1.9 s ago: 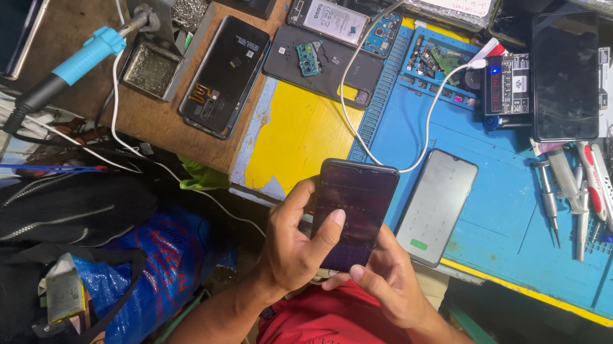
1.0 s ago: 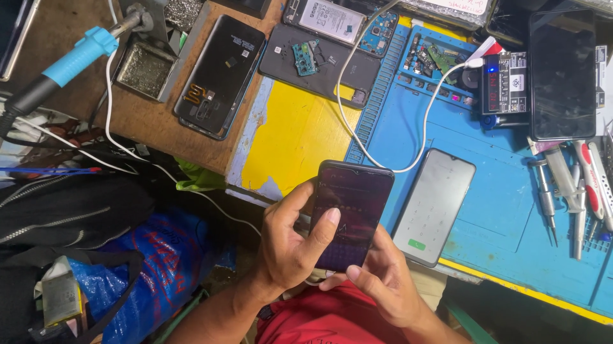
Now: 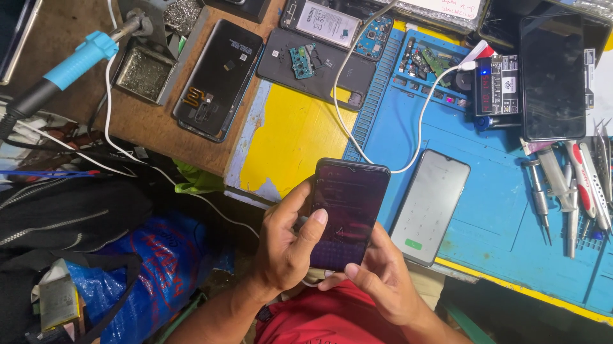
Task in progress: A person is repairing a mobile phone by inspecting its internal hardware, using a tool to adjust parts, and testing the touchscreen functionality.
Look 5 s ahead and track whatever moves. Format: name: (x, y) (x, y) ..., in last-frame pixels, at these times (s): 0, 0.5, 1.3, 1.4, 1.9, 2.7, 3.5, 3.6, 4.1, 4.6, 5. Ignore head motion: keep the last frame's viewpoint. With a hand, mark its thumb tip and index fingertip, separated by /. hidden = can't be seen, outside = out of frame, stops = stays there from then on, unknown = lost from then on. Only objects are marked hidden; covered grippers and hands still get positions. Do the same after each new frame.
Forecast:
black smartphone with cracked screen: (346, 215) (347, 212) (380, 198) (380, 198) (381, 200) (378, 200) (377, 202) (377, 203) (376, 203) (374, 202) (369, 202)
left hand: (321, 212)/(337, 188) (355, 225)/(331, 176) (346, 241)/(343, 191) (341, 244)/(342, 193) (339, 245)/(339, 195) (338, 245)/(340, 196) (335, 259)/(339, 197) (340, 257)/(341, 196) (339, 254)/(339, 196) (333, 256)/(339, 196) (327, 253)/(333, 197)
right hand: (348, 265)/(341, 215) (348, 263)/(347, 205) (377, 240)/(373, 200) (376, 239)/(374, 197) (369, 250)/(370, 201) (378, 247)/(369, 202) (377, 260)/(369, 206) (377, 261)/(369, 208) (375, 261)/(368, 207) (373, 261)/(367, 205) (367, 259)/(362, 206)

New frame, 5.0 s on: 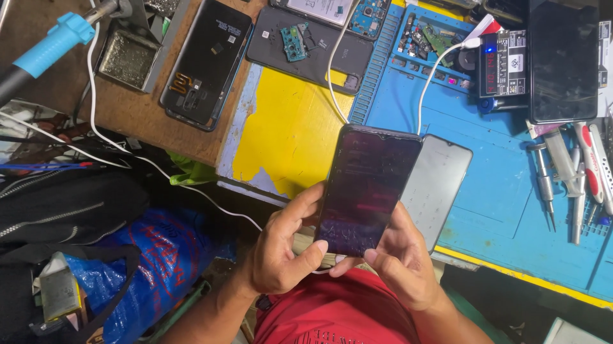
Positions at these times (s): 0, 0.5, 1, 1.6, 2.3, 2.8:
black smartphone with cracked screen: (367, 190) (365, 191) (362, 192) (362, 194) (352, 195) (346, 194)
right hand: (365, 250)/(360, 195) (360, 251)/(356, 199) (357, 250)/(354, 200) (364, 235)/(354, 198) (342, 259)/(347, 196) (324, 264)/(340, 196)

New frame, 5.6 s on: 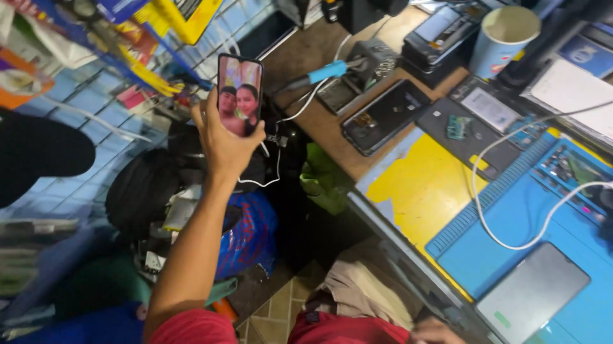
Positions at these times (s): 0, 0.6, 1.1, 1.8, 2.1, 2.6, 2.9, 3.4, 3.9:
black smartphone with cracked screen: (239, 96) (400, 239) (433, 251) (430, 248) (428, 247) (427, 247) (423, 247) (303, 143) (319, 61)
left hand: (260, 124)/(214, 86) (397, 264)/(381, 212) (431, 276)/(418, 218) (433, 272)/(413, 211) (430, 272)/(411, 210) (433, 272)/(412, 210) (426, 275)/(407, 212) (331, 185)/(279, 124) (319, 90)/(314, 48)
right hand: (413, 341)/(408, 343) (440, 229)/(433, 213) (449, 267)/(486, 235) (451, 276)/(438, 254) (446, 277)/(425, 265) (441, 278)/(422, 268) (436, 276)/(419, 262) (426, 302)/(401, 286) outside

